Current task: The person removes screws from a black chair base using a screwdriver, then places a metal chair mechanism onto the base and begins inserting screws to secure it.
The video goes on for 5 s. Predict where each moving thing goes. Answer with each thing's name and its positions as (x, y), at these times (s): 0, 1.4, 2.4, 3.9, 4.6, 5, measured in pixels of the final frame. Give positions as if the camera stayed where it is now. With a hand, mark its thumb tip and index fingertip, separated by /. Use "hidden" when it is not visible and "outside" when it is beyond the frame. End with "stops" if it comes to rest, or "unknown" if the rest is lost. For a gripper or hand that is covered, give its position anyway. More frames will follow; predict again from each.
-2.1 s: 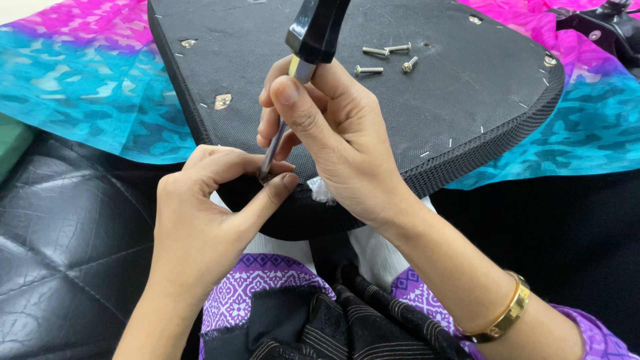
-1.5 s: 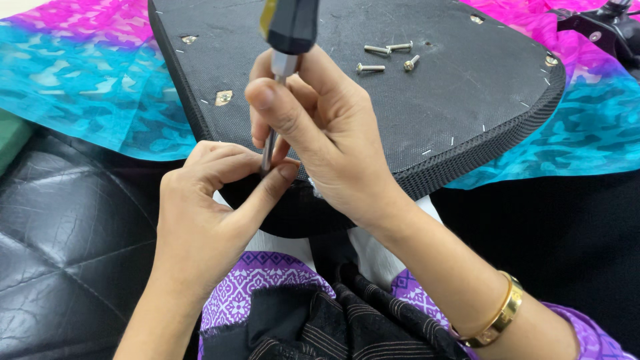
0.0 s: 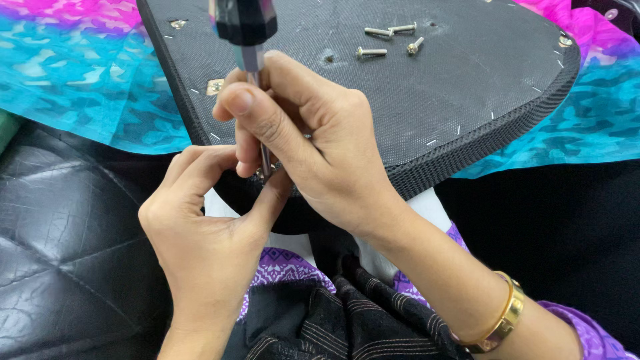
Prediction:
black-handled screwdriver: (247, 36) (265, 28) (259, 24) (210, 42) (238, 44) (217, 37)
left hand: (283, 173)/(251, 161) (278, 170)/(250, 155) (274, 165)/(254, 159) (267, 158)/(254, 145) (267, 160)/(256, 147) (269, 166)/(261, 145)
right hand: (231, 98)/(232, 121) (253, 94)/(243, 118) (241, 100)/(231, 107) (236, 122)/(236, 113) (236, 135)/(238, 113) (247, 125)/(228, 97)

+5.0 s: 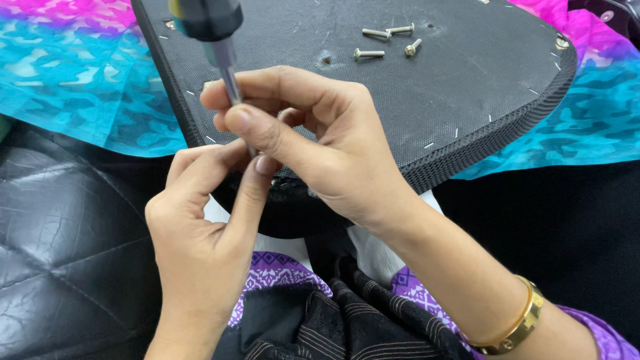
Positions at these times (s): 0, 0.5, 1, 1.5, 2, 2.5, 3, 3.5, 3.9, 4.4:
black-handled screwdriver: (215, 34) (231, 22) (238, 49) (231, 39) (207, 37) (216, 57) (214, 65) (234, 51) (220, 42) (238, 44)
left hand: (268, 168)/(260, 146) (259, 159)/(255, 127) (266, 163)/(262, 158) (271, 159)/(259, 146) (268, 165)/(266, 155) (264, 163)/(266, 149) (265, 159)/(262, 157) (267, 160)/(261, 145) (256, 152)/(263, 143) (261, 155)/(267, 146)
right hand: (245, 126)/(226, 97) (250, 106)/(211, 79) (232, 136)/(225, 110) (236, 125)/(237, 106) (237, 129)/(222, 90) (240, 123)/(210, 114) (235, 131)/(227, 114) (229, 140)/(236, 103) (250, 122)/(223, 95) (243, 102)/(209, 90)

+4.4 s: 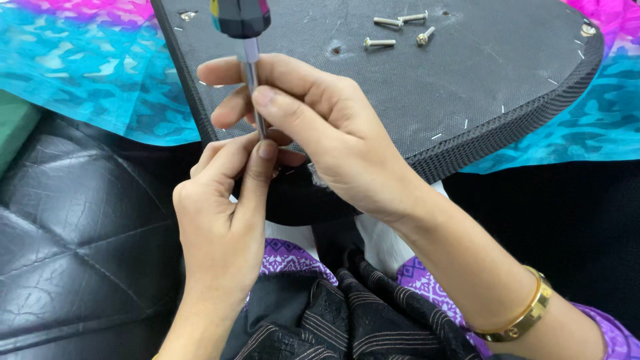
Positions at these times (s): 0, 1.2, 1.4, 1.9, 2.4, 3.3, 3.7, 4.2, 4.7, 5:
black-handled screwdriver: (245, 32) (223, 37) (226, 45) (220, 46) (216, 52) outside (217, 29) outside (228, 26) (229, 38)
left hand: (269, 147)/(276, 139) (263, 149)/(265, 131) (271, 152)/(264, 138) (279, 152)/(267, 132) (187, 21)/outside outside outside outside outside outside
right hand: (250, 92)/(217, 80) (257, 112)/(228, 85) (228, 123)/(232, 97) (242, 115)/(234, 91) (236, 124)/(232, 102) (228, 130)/(236, 107) (222, 124)/(240, 115) (214, 125)/(235, 116) (214, 124)/(248, 122) (220, 127)/(247, 127)

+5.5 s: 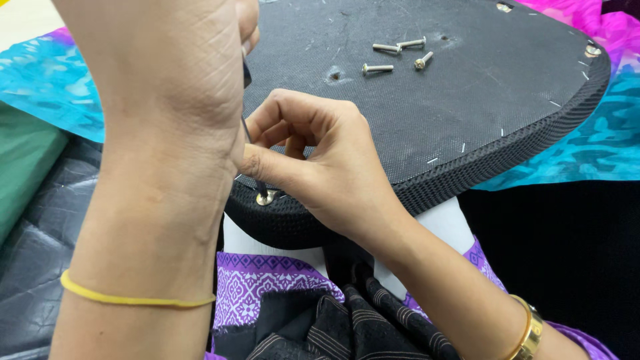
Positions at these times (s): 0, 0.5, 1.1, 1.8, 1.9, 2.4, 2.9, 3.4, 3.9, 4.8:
black-handled screwdriver: (246, 76) (235, 85) (238, 83) (252, 91) (211, 78) outside (227, 90) (215, 75) (228, 119) (209, 85)
left hand: outside/(181, 24) outside/(209, 5) outside outside/(233, 9) outside outside/(207, 16) outside outside outside outside/(179, 14)
right hand: (232, 160)/(250, 153) (228, 156)/(251, 155) (226, 154)/(251, 158) (225, 163)/(247, 153) (228, 158)/(234, 152) (248, 166)/(252, 158) (227, 165)/(237, 166) (230, 163)/(243, 170) (225, 162)/(233, 179) (227, 163)/(236, 184)

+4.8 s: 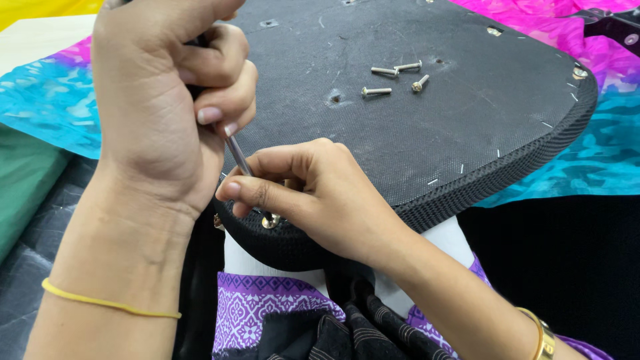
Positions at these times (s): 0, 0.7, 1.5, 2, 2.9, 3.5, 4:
black-handled screwdriver: (215, 115) (380, 16) (293, 101) (212, 97) stops
black mesh chair seat: (370, 105) (370, 105) (370, 105) (338, 99) (356, 84) (327, 91) (336, 116)
left hand: outside/(192, 59) (279, 194)/(192, 166) (248, 192)/(200, 185) (247, 193)/(200, 176) (237, 198)/(192, 153) (102, 178)/(94, 125) (171, 190)/(131, 141)
right hand: (232, 189)/(240, 208) (371, 74)/(363, 110) (328, 128)/(327, 101) (462, 96)/(476, 58) (528, 21)/(546, 47) (564, 40)/(580, 46) (558, 118)/(595, 104)

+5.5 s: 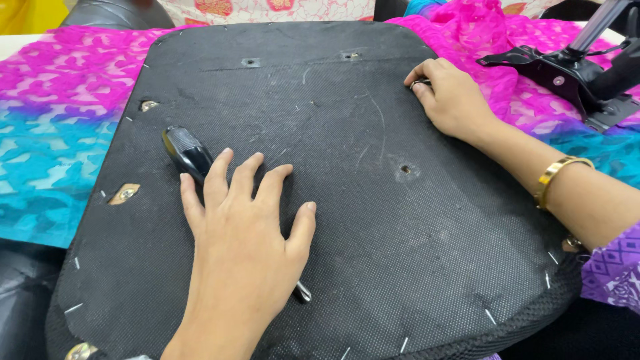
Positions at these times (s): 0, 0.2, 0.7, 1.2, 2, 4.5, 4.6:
bunch of four silver screws: (418, 84) (416, 85) (427, 86) (447, 100) stops
black metal chair mechanism: (575, 78) (575, 78) (575, 78) (575, 78) (576, 86) outside outside
left hand: (309, 208)/(280, 171) (307, 208)/(280, 171) (306, 210)/(280, 171) (332, 195)/(303, 144) (575, 187)/(551, 140) outside/(624, 66) outside
right hand: (416, 87)/(414, 83) (413, 91)/(408, 82) (409, 86)/(410, 63) (587, 51)/(612, 31) (597, 28)/(624, 22) outside outside

